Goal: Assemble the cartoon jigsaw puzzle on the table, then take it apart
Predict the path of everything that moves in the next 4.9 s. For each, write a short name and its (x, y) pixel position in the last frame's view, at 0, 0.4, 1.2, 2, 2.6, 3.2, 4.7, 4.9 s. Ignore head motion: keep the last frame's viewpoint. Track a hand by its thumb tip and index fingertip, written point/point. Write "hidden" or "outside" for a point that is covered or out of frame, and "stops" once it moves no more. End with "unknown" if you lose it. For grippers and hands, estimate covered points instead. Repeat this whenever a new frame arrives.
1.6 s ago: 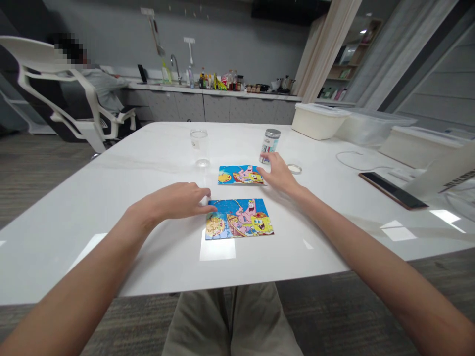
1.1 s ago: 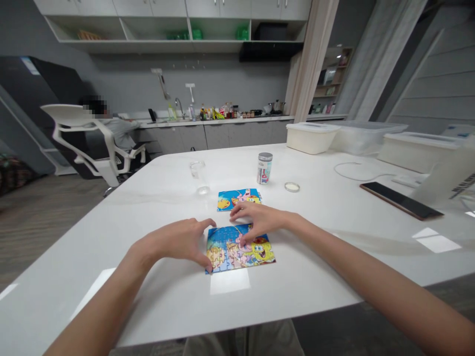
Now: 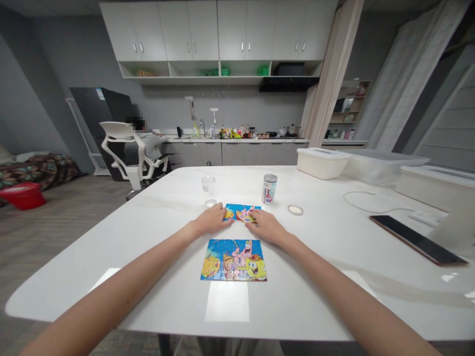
cartoon jigsaw puzzle: (234, 260) (236, 262) (230, 240) stops
cartoon picture sheet: (240, 213) (243, 216) (232, 197) (232, 197) (234, 200) (234, 212) (235, 219) (236, 218)
left hand: (234, 220)/(225, 217) (231, 223)/(225, 220) (214, 205)/(218, 206) (216, 202)/(225, 200) (226, 207)/(230, 195) (229, 213)/(228, 214) (233, 221)/(230, 220) (231, 220)/(230, 218)
right hand: (247, 223)/(248, 215) (215, 285)/(200, 258) (209, 252)/(197, 242) (241, 205)/(243, 203) (240, 210)/(244, 203) (242, 215)/(239, 212) (237, 221)/(238, 221) (237, 220)/(238, 220)

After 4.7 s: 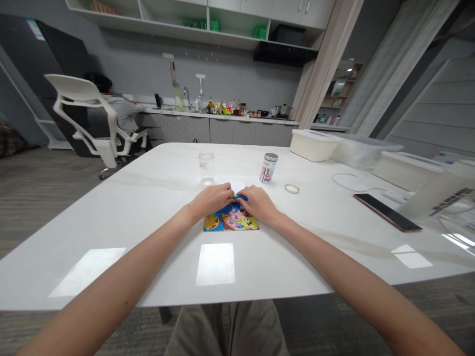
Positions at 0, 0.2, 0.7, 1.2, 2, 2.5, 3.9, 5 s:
cartoon picture sheet: (236, 197) (236, 196) (237, 195) (238, 195) (237, 197) (234, 197) (235, 194) (236, 183)
right hand: (238, 199)/(238, 199) (238, 198)/(238, 198) (242, 198)/(239, 194) (243, 199)/(241, 194) (241, 200)/(240, 196) (239, 201)/(239, 197) (243, 198)/(238, 191) (236, 186)/(240, 181)

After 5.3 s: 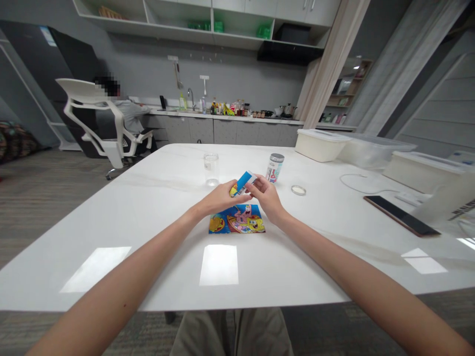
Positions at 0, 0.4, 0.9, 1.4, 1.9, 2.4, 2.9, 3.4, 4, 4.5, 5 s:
cartoon picture sheet: (242, 184) (244, 185) (242, 184) (256, 168) (242, 179) (241, 179) (241, 183) (241, 186) (241, 187) (241, 189) (243, 197)
clear plastic jar: (212, 169) (212, 169) (215, 166) (232, 179) (238, 181) (239, 180) (240, 183) (241, 186) (241, 187) (241, 188) (243, 196)
left hand: (246, 195)/(245, 192) (213, 175)/(198, 163) (218, 175)/(211, 168) (230, 191)/(228, 175) (235, 192)/(235, 176) (239, 192)/(236, 176) (235, 194)/(239, 179) (237, 196)/(241, 182) (240, 199)/(243, 179) (246, 200)/(246, 183) (241, 203)/(247, 191)
right hand: (247, 183)/(247, 179) (250, 180)/(251, 176) (249, 179)/(249, 174) (265, 167)/(271, 161) (251, 180)/(250, 173) (254, 182)/(248, 176) (249, 184)/(241, 188) (241, 193)/(241, 190) (245, 193)/(252, 168) (240, 197)/(248, 173) (236, 205)/(237, 192)

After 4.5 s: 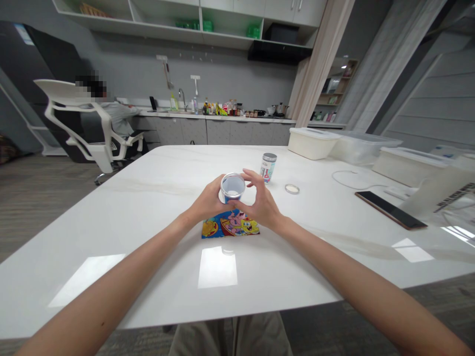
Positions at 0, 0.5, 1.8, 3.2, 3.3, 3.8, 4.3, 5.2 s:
cartoon picture sheet: (232, 192) (235, 200) (205, 177) (213, 184) stops
clear plastic jar: (232, 191) (235, 199) (205, 176) (213, 183) stops
left hand: (238, 203)/(238, 185) (234, 205)/(239, 193) (215, 182)/(203, 171) (211, 227)/(216, 213) (210, 229)/(215, 214) (211, 230)/(215, 211) (215, 222)/(214, 215) (216, 216)/(212, 215)
right hand: (232, 200)/(239, 175) (229, 209)/(229, 194) (233, 211)/(232, 202) (233, 242)/(222, 213) (234, 243)/(221, 212) (234, 242)/(220, 211) (234, 242)/(221, 215) (224, 230)/(213, 222)

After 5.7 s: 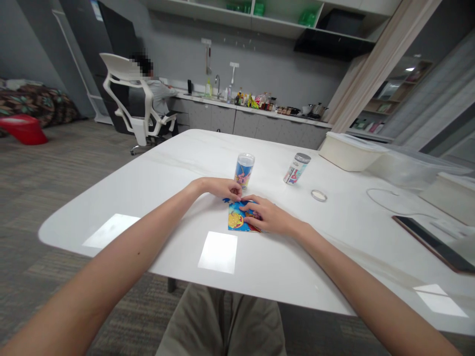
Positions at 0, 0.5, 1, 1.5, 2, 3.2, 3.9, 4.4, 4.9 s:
cartoon jigsaw puzzle: (250, 217) (249, 216) (251, 219) (257, 223) stops
loose blue puzzle pieces: (226, 200) (226, 199) (227, 199) (233, 201) (236, 201) (239, 204) (236, 203) (234, 204) (232, 208)
left hand: (239, 202)/(236, 201) (237, 202)/(237, 201) (239, 202)/(237, 201) (231, 202)/(228, 199) (237, 213)/(237, 207) (240, 221)/(238, 214) (234, 211)/(233, 207) (230, 209)/(232, 206) (232, 207)/(232, 205)
right hand: (244, 219)/(239, 213) (243, 219)/(234, 213) (243, 218)/(236, 217) (246, 214)/(247, 217) (247, 215)/(247, 219) (248, 218)/(247, 220) (249, 218)/(248, 220) (248, 218)/(247, 219) (248, 218)/(243, 213)

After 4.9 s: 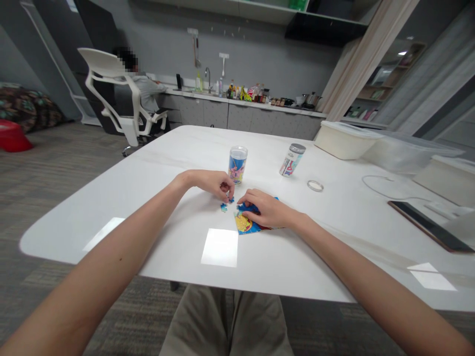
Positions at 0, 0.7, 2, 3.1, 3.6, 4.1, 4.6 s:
left hand: (227, 204)/(227, 201) (238, 210)/(236, 206) (234, 207)/(231, 204) (230, 203)/(232, 204) (224, 202)/(227, 205) (228, 205)/(226, 208) (226, 209)/(229, 210)
right hand: (243, 213)/(238, 208) (243, 216)/(247, 206) (243, 216)/(244, 202) (243, 217)/(244, 207) (249, 213)/(242, 205) (244, 217)/(239, 205) (243, 227)/(234, 218)

